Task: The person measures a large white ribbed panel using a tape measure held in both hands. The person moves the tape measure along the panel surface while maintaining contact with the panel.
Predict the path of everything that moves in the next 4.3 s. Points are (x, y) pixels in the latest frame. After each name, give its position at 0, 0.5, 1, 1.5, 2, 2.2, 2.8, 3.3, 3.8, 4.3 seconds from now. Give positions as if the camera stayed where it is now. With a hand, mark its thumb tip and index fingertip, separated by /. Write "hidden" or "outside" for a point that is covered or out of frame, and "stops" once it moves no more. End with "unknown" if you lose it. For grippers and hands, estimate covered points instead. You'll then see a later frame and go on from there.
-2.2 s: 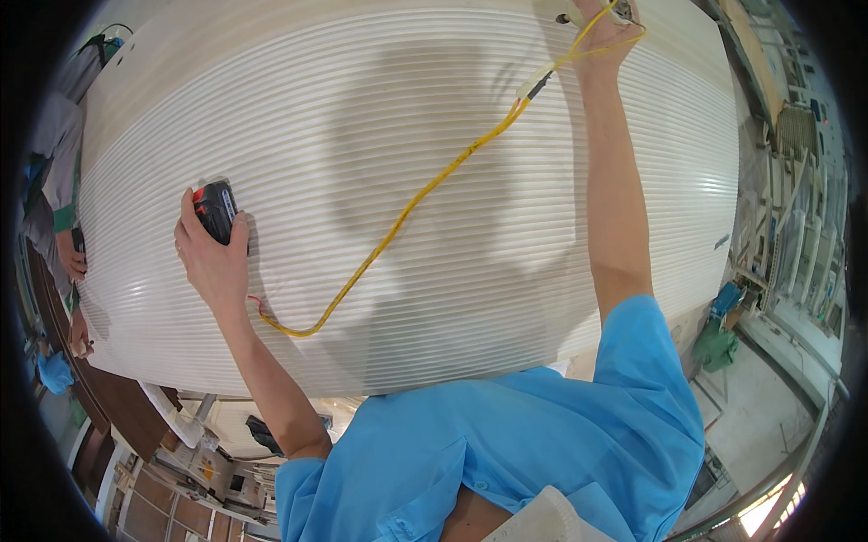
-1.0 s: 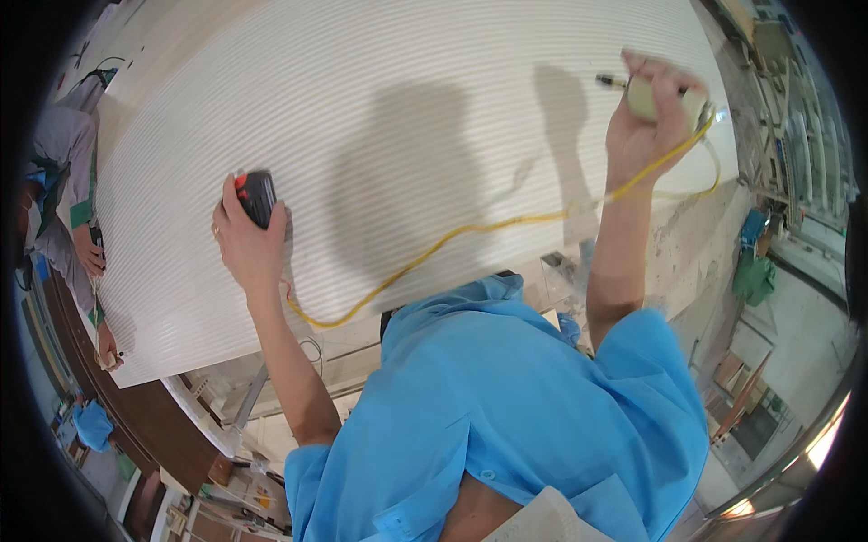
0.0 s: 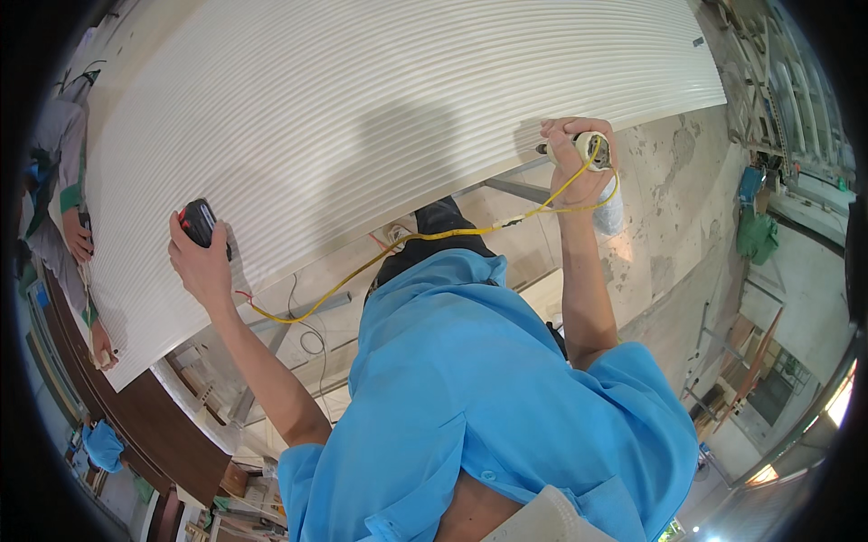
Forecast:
cream rotary tool with yellow cable: (583, 149) (573, 149) (570, 142) (564, 134) (568, 125) (575, 117) (555, 110) (563, 102) (564, 91) (559, 82)
right hand: (554, 133)/(569, 127) (540, 133)/(558, 128) (538, 127)/(556, 122) (534, 120)/(550, 114) (535, 110)/(551, 104) (538, 104)/(554, 99) (525, 95)/(540, 89) (526, 88)/(543, 82) (527, 78)/(544, 73) (522, 72)/(538, 64)

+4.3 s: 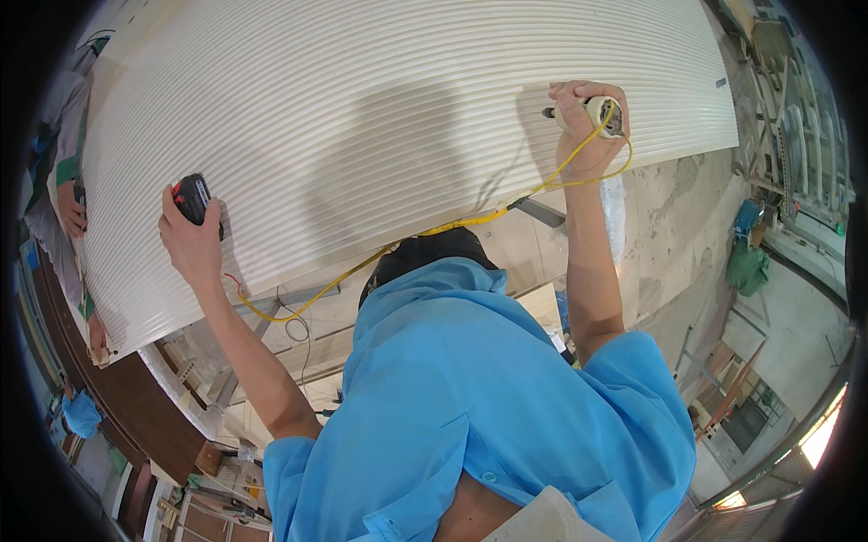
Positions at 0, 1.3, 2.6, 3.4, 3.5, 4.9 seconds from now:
black and red battery pack: (191, 198) (187, 164) (213, 136) stops
cream rotary tool with yellow cable: (593, 115) (570, 96) (528, 82) (504, 80) (492, 83) (468, 66)
left hand: (212, 200)/(168, 186) (204, 167)/(162, 152) (232, 147)/(190, 120) (238, 143)/(202, 110) stops
right hand: (557, 98)/(575, 93) (536, 81)/(555, 76) (493, 69)/(511, 63) (463, 71)/(480, 65) (458, 75)/(473, 67) (430, 57)/(445, 49)

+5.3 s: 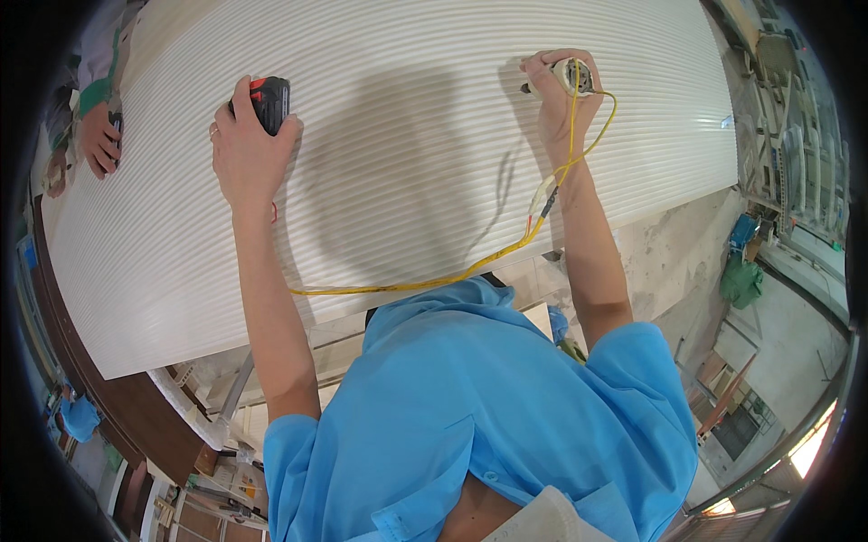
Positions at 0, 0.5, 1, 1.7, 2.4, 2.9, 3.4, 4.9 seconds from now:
black and red battery pack: (270, 103) (271, 98) (272, 86) (270, 78) (266, 87) (264, 92) stops
cream rotary tool with yellow cable: (566, 77) (578, 72) (567, 70) (576, 70) (547, 66) (560, 60) (553, 63) (526, 45)
left hand: (287, 121)/(246, 80) (288, 115)/(249, 73) (287, 103)/(250, 63) (285, 95)/(249, 57) (280, 103)/(245, 63) (278, 109)/(242, 68) stops
right hand: (532, 63)/(544, 60) (543, 58)/(557, 54) (532, 56)/(548, 51) (535, 57)/(553, 52) (512, 56)/(527, 51) (524, 47)/(540, 41) (513, 49)/(528, 44) (496, 33)/(510, 27)

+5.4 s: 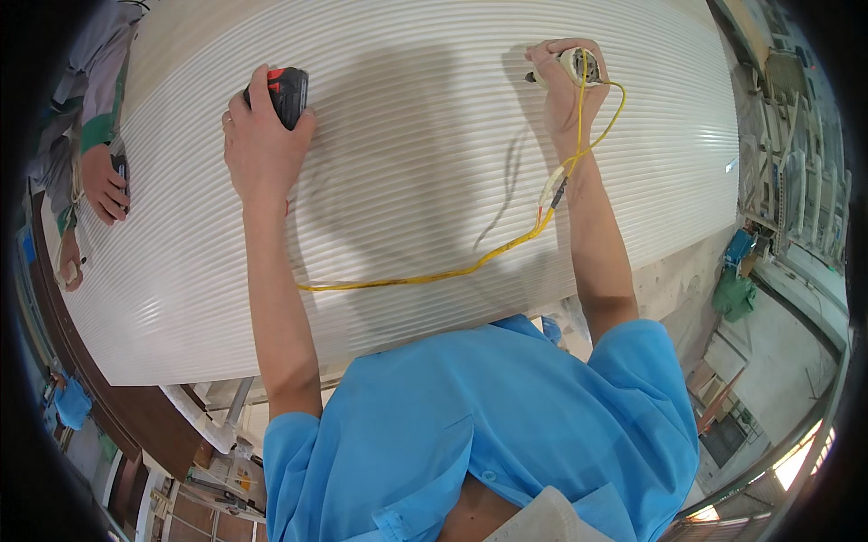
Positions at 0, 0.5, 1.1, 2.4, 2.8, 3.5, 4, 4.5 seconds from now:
black and red battery pack: (286, 95) (286, 88) (287, 87) (287, 84) (286, 85) (287, 79) stops
cream rotary tool with yellow cable: (572, 66) (574, 59) (568, 52) (559, 28) (551, 20) (564, 1) outside outside
left hand: (302, 113)/(265, 69) (301, 106)/(265, 62) (301, 104)/(266, 60) (302, 101)/(266, 56) (301, 103)/(265, 59) (302, 98)/(267, 54) stops
right hand: (537, 54)/(550, 49) (539, 45)/(554, 42) (533, 37)/(548, 34) (527, 12)/(539, 9) (520, 4)/(533, 1) outside outside outside

